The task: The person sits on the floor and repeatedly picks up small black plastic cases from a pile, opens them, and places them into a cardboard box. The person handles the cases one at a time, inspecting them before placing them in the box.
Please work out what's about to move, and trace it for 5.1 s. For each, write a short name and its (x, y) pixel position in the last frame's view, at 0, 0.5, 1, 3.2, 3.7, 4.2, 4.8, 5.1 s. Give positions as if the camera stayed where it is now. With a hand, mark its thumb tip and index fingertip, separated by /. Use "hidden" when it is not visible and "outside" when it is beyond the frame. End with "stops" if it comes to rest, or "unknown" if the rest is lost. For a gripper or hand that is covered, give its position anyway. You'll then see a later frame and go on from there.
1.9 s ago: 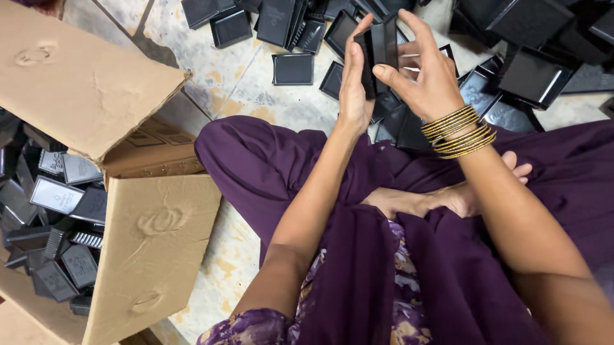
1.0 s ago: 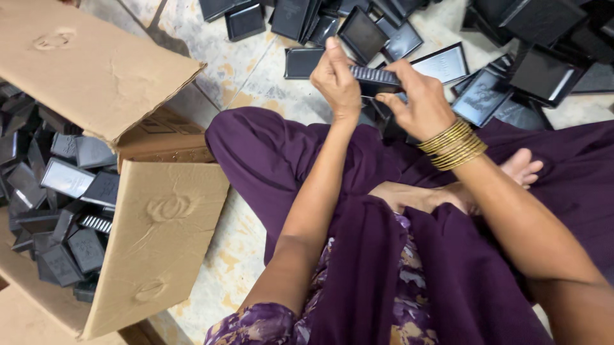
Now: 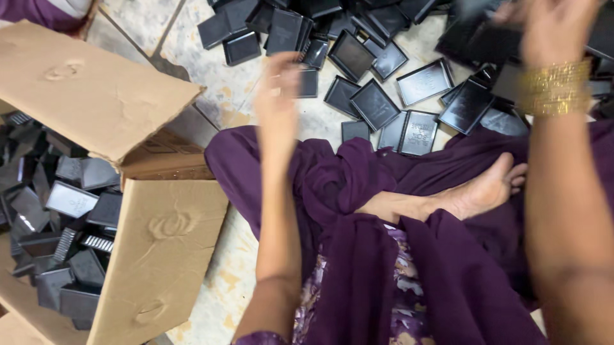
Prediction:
black plastic case tray: (374, 104) (370, 90) (378, 51) hidden hidden hidden hidden hidden
black plastic case lid: (424, 82) (417, 82) (408, 40) hidden hidden hidden hidden hidden
black plastic case tray: hidden hidden hidden hidden hidden (377, 101) (393, 73) (368, 79)
black plastic case lid: hidden hidden hidden hidden hidden hidden (419, 55) (379, 76)
left hand: (285, 81)/(283, 66) (350, 72)/(346, 66) (373, 75)/(359, 34) (103, 181)/(110, 147) (388, 62)/(413, 58) (404, 66)/(415, 58) (373, 69)/(388, 46) (361, 66)/(366, 53)
right hand: (500, 19)/(505, 19) (403, 105)/(436, 76) (403, 72)/(429, 37) (454, 53)/(475, 34) (401, 105)/(417, 70) (441, 71)/(476, 43) (421, 74)/(431, 53) (382, 102)/(391, 71)

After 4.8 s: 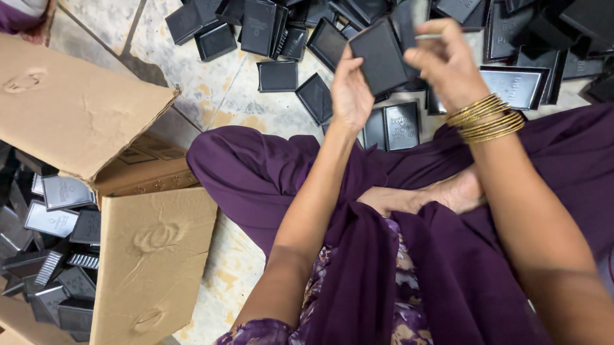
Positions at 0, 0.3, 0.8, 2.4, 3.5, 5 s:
black plastic case tray: (380, 58) (354, 65) (362, 68) hidden hidden hidden
black plastic case lid: (407, 36) (365, 63) (370, 68) hidden hidden hidden
black plastic case tray: hidden hidden hidden (356, 88) (321, 79) (330, 84)
black plastic case lid: hidden hidden hidden hidden (367, 58) (339, 87)
left hand: (358, 55)/(373, 28) (345, 52)/(351, 36) (331, 59)/(354, 28) (347, 130)/(321, 123) (280, 65)/(305, 39) (295, 72)/(311, 63)
right hand: (410, 57)/(420, 33) (369, 92)/(377, 57) (362, 102)/(377, 46) (424, 58)/(459, 38) (388, 66)/(382, 54) (340, 110)/(345, 75)

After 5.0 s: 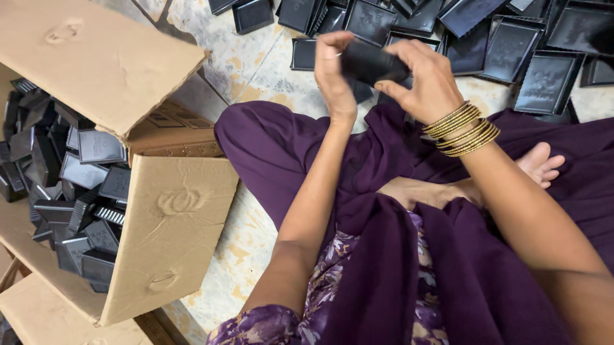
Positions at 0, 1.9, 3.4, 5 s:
black plastic case tray: hidden (358, 33) (379, 47) hidden
left hand: (335, 45)/(352, 38) (329, 16)/outside (334, 29)/(355, 30) (386, 54)/(369, 47)
right hand: (375, 90)/(387, 53) outside (382, 71)/(388, 27) outside

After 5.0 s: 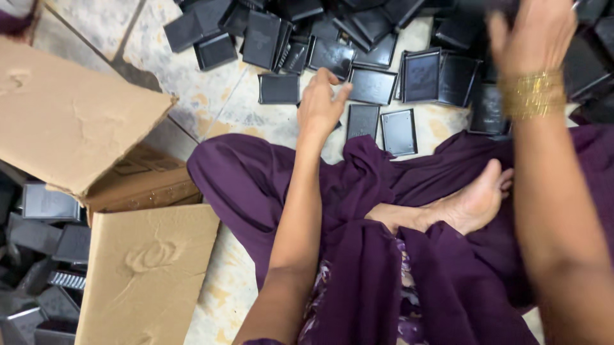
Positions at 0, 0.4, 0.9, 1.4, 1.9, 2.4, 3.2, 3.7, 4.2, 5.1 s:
black plastic case tray: (371, 85) (382, 85) (376, 72) (363, 71) (355, 71) (358, 81) (346, 102) (130, 160) hidden hidden
black plastic case lid: hidden hidden (403, 55) (378, 61) (367, 66) (365, 75) (346, 106) (130, 162) hidden hidden
black plastic case tray: (331, 58) (331, 58) (331, 58) (331, 58) (331, 58) (331, 58) (331, 58) (331, 58) (338, 63) (372, 65)
left hand: (351, 87)/(335, 81) (382, 106)/(382, 91) (345, 58)/(348, 40) (333, 65)/(359, 38) (325, 62)/(339, 36) (325, 64)/(340, 37) (296, 68)/(322, 79) (117, 188)/(125, 160) (340, 91)/(337, 68) (368, 83)/(367, 77)
right hand: (491, 25)/(506, 8) (470, 46)/(489, 24) (405, 68)/(407, 40) (372, 90)/(392, 43) (363, 103)/(381, 52) (364, 109)/(375, 58) (356, 121)/(362, 97) (461, 41)/(476, 23) (530, 37)/(542, 33) (433, 51)/(443, 26)

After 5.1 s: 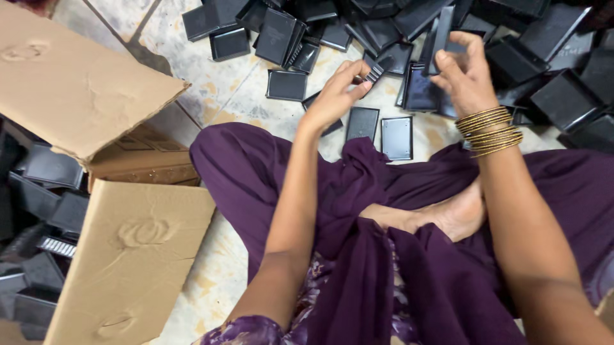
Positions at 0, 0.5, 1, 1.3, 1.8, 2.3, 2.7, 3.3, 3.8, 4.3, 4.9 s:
black plastic case tray: (375, 71) (334, 55) (363, 65) (373, 68) (376, 77) (2, 187) hidden hidden hidden hidden hidden
black plastic case lid: (440, 40) (374, 93) (383, 59) (381, 69) (382, 83) (5, 194) hidden hidden hidden hidden hidden
black plastic case tray: (275, 36) (275, 36) (275, 36) (275, 36) (275, 36) (275, 36) (290, 34) (373, 71) (370, 80) (308, 70) (324, 75)
black plastic case lid: hidden hidden hidden hidden hidden hidden hidden hidden hidden (353, 51) (342, 63)
left hand: (370, 85)/(370, 79) (299, 48)/(326, 37) (343, 45)/(363, 20) (358, 55)/(376, 29) (382, 63)/(367, 71) (55, 174)/(51, 149) (300, 43)/(268, 12) (372, 81)/(373, 57) (361, 77)/(334, 51) (279, 62)/(297, 38) (306, 59)/(319, 38)
right hand: (432, 60)/(444, 38) (377, 118)/(385, 72) (379, 88)/(403, 40) (371, 100)/(394, 44) (379, 102)/(391, 79) (371, 118)/(369, 104) (372, 144)/(369, 132) (377, 113)/(388, 74) (394, 92)/(403, 75) (356, 79)/(366, 55) (342, 91)/(355, 41)

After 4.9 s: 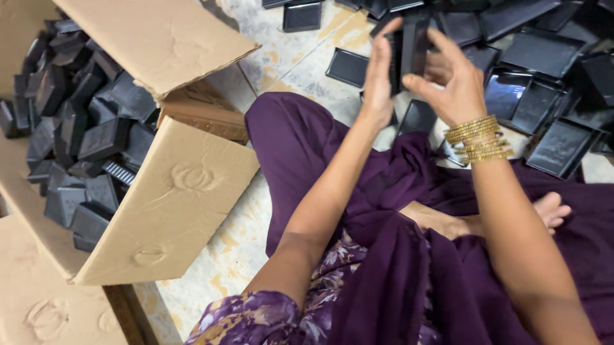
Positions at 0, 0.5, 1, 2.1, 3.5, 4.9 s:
black plastic case lid: (414, 50) (413, 60) (410, 73) hidden hidden hidden
left hand: (378, 40)/(396, 21) (381, 42)/(401, 23) (395, 42)/(396, 55) outside (389, 46)/(378, 51) (404, 39)/(412, 31)
right hand: (407, 80)/(435, 29) (401, 87)/(424, 37) (406, 87)/(418, 58) (394, 170)/(393, 151) (380, 164)/(385, 126) (452, 110)/(472, 89)

